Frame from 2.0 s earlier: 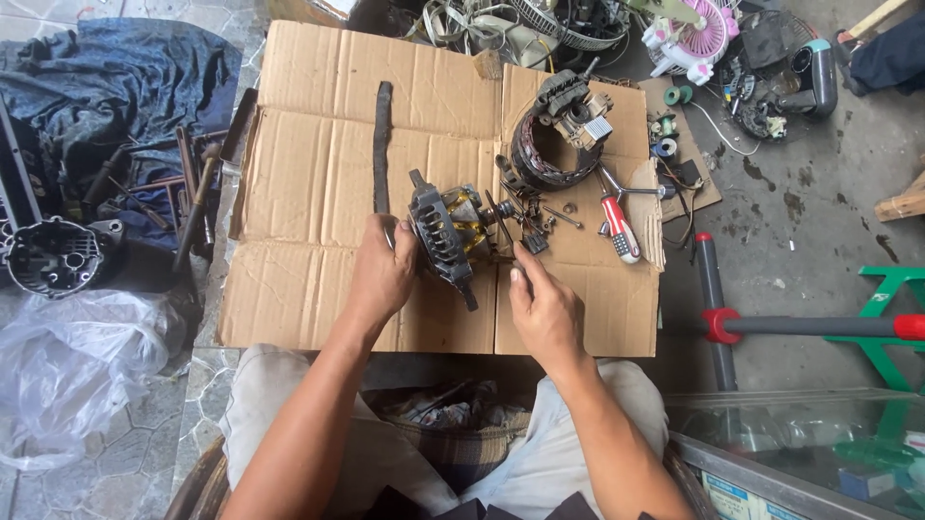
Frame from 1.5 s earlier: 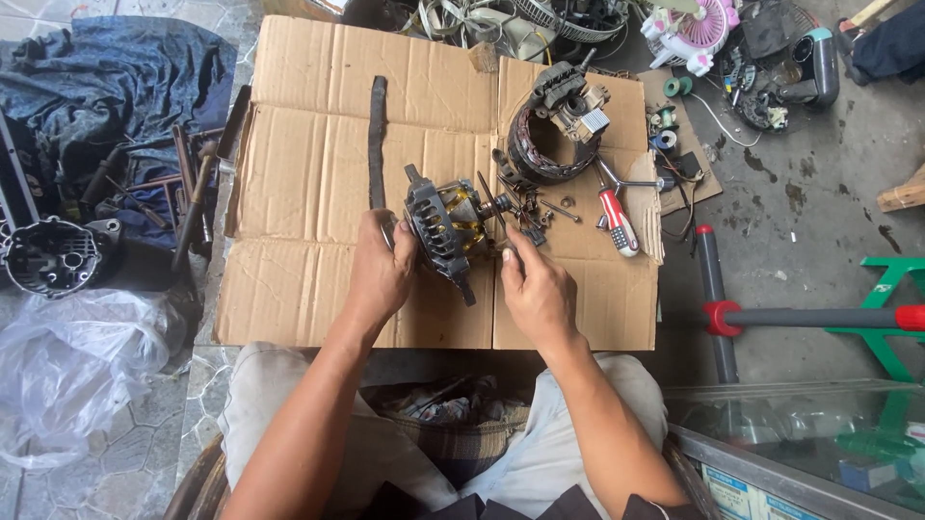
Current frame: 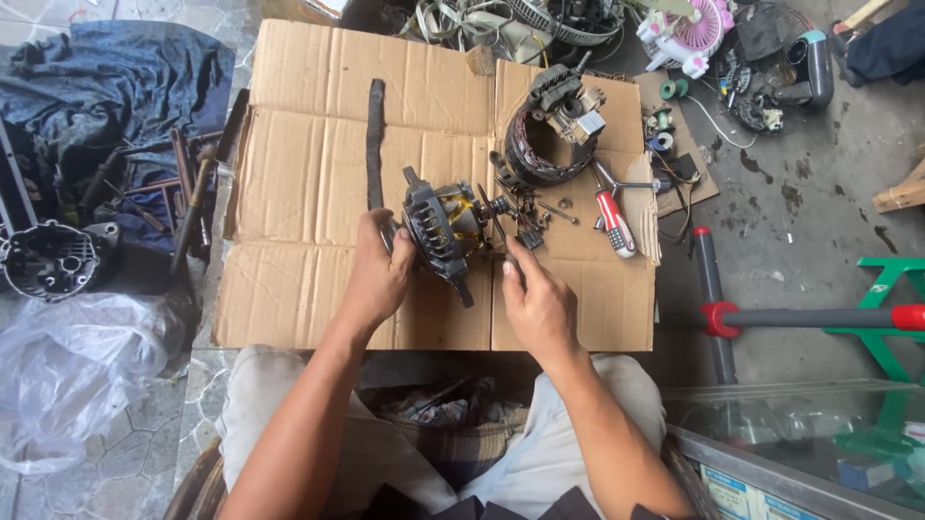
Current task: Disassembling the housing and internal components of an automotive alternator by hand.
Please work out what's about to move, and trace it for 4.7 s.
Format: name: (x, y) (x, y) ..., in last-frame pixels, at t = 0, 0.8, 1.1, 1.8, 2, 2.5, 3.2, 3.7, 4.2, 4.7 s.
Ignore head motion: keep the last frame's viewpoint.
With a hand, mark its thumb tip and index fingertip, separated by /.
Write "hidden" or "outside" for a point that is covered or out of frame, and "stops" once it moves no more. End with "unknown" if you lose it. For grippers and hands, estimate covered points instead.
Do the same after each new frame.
left hand: (406, 233)/(392, 214) (405, 228)/(393, 217) (402, 226)/(392, 218) (401, 224)/(392, 220) (399, 223)/(392, 220) (401, 221)/(392, 219) (400, 223)/(392, 219) (400, 228)/(390, 216) (418, 268)/(392, 217) (423, 286)/(394, 219)

